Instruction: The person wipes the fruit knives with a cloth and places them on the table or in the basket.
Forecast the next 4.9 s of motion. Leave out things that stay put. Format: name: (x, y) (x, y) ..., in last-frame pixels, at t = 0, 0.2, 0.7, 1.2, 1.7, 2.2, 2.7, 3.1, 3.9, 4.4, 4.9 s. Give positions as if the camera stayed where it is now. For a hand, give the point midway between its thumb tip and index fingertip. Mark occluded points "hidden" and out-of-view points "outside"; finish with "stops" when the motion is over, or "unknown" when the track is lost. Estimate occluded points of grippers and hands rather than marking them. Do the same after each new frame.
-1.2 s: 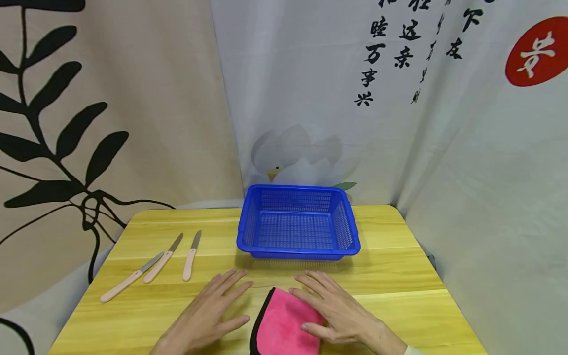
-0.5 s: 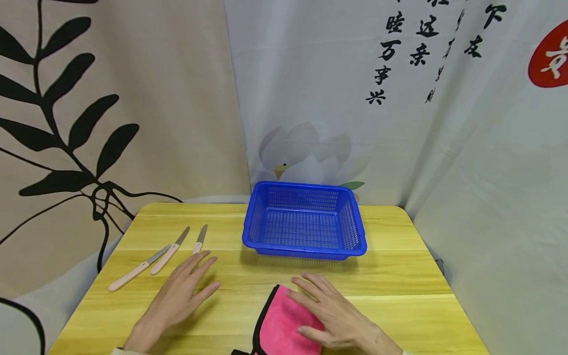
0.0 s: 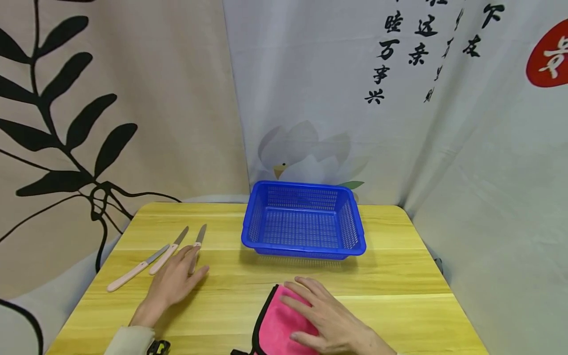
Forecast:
pink-handled fruit knife: (198, 246) (198, 246) (196, 248) (197, 250) (196, 246) (191, 242) (192, 234) (202, 239) (233, 245) (251, 246) (269, 246)
pink cloth with black trim: (286, 322) (286, 322) (286, 322) (286, 322) (286, 322) (286, 322) (286, 322) (287, 318) (293, 317) (313, 296) (319, 263)
left hand: (199, 255) (197, 254) (192, 260) (187, 260) (183, 258) (182, 248) (181, 244) (195, 248) (226, 252) (245, 253) (262, 253)
right hand: (279, 316) (279, 317) (278, 319) (276, 322) (271, 327) (267, 337) (265, 340) (265, 330) (280, 322) (302, 296) (308, 263)

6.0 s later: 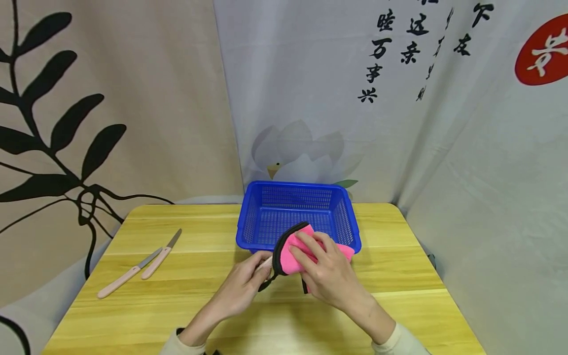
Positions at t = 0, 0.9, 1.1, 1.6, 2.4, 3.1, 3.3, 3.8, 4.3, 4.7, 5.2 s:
pink cloth with black trim: (304, 251) (319, 243) (324, 242) (325, 239) (292, 254) (303, 246) (307, 244) (319, 237) (315, 240) (291, 252) (290, 253)
left hand: (270, 262) (266, 265) (265, 265) (264, 261) (265, 262) (263, 264) (261, 266) (259, 266) (258, 262) (264, 260) (263, 260)
right hand: (291, 255) (307, 247) (313, 243) (311, 243) (277, 262) (290, 252) (294, 250) (307, 242) (303, 245) (278, 259) (279, 261)

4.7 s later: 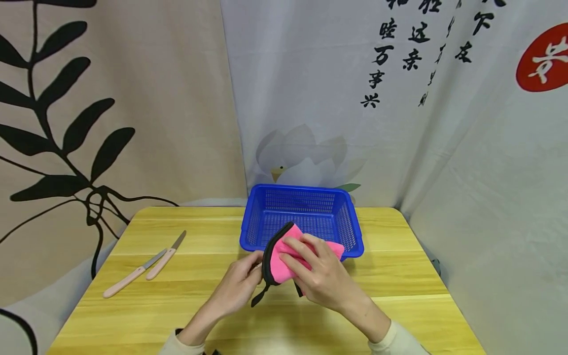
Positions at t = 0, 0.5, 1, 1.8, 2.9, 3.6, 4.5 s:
pink cloth with black trim: (293, 254) (292, 255) (303, 247) (326, 235) (292, 254) (308, 242) (325, 234)
right hand: (280, 261) (281, 263) (292, 253) (314, 241) (281, 261) (297, 249) (315, 240)

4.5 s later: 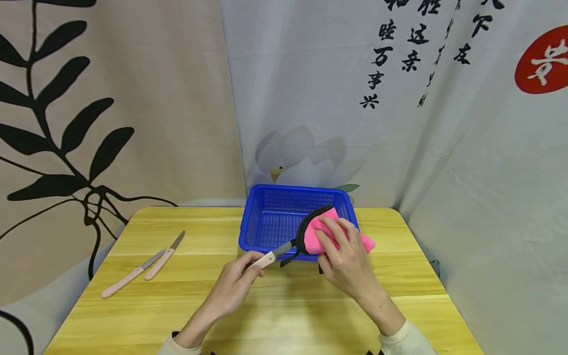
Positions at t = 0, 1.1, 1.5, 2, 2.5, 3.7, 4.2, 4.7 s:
pink cloth with black trim: (325, 234) (298, 250) (307, 243) (319, 238) (329, 235) (298, 254) (305, 248) (312, 246)
right hand: (315, 240) (288, 257) (297, 250) (308, 245) (319, 242) (289, 261) (295, 256) (301, 253)

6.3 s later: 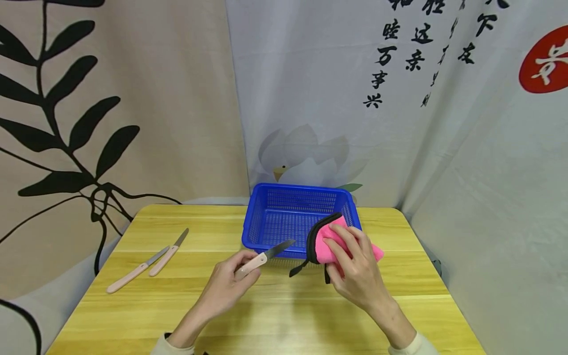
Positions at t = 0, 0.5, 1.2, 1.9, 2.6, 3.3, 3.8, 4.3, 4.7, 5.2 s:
pink-handled fruit knife: (262, 258) (259, 254) (271, 262) (271, 268) (278, 268) stops
pink cloth with black trim: (335, 243) (334, 244) (303, 262) (304, 257) (321, 244) (308, 257) (297, 263) (311, 253) (320, 246) (329, 242)
left hand: (256, 264) (254, 261) (268, 268) (268, 274) stops
right hand: (324, 248) (321, 252) (294, 270) (292, 264) (309, 250) (296, 265) (286, 271) (298, 260) (308, 253) (317, 249)

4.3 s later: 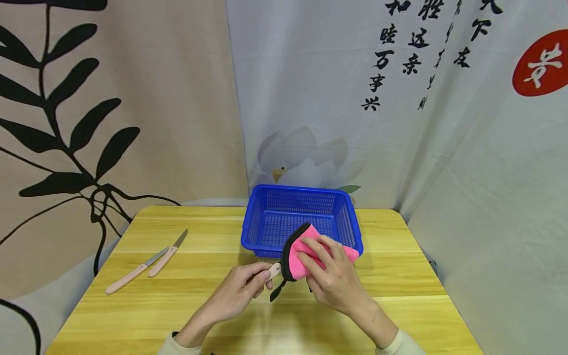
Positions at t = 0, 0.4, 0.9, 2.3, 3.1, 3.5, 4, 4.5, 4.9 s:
pink cloth with black trim: (310, 253) (319, 247) (328, 243) (317, 248) (316, 252) (297, 264) (306, 255) (320, 245) (329, 241)
right hand: (298, 260) (307, 253) (316, 249) (306, 254) (305, 259) (286, 271) (296, 262) (309, 252) (316, 249)

